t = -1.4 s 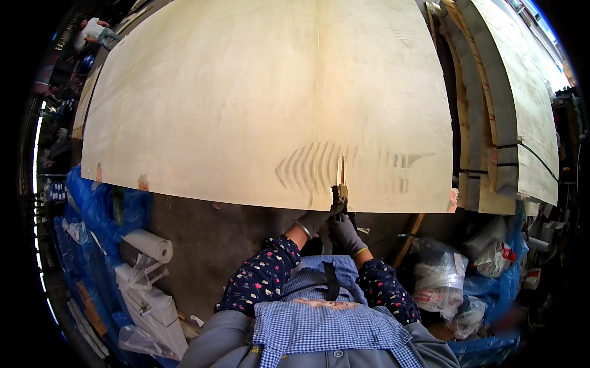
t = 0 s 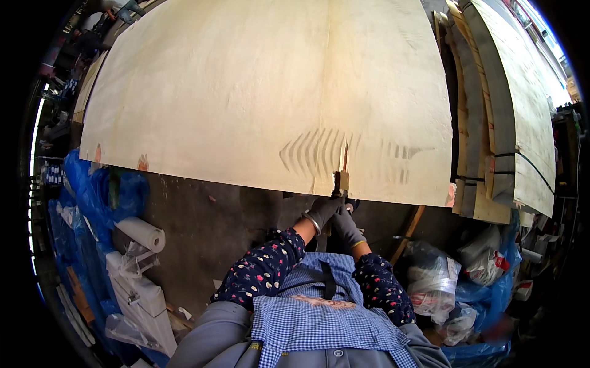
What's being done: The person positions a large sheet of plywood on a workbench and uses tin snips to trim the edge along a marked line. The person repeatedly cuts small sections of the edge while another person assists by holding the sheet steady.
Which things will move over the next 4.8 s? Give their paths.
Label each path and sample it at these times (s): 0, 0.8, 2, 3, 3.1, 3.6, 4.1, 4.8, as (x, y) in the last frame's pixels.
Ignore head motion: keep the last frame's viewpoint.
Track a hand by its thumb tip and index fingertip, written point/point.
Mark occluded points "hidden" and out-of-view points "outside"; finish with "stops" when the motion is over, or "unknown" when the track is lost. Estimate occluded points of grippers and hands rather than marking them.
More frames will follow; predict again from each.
metal tin snips: (338, 191) (339, 192) (308, 226) (327, 189) (328, 190) (337, 188) (354, 182) (385, 254)
left hand: (342, 197)/(341, 198) (342, 199)/(344, 189) (287, 231)/(290, 223) (265, 230)/(269, 227) (265, 230)/(269, 228) (271, 231)/(275, 229) (272, 234)/(273, 222) (279, 231)/(281, 222)
right hand: (327, 212)/(332, 204) (323, 219)/(320, 215) (314, 250)/(308, 244) (316, 209)/(321, 200) (316, 211)/(322, 201) (328, 207)/(327, 196) (354, 206)/(353, 193) (382, 288)/(381, 267)

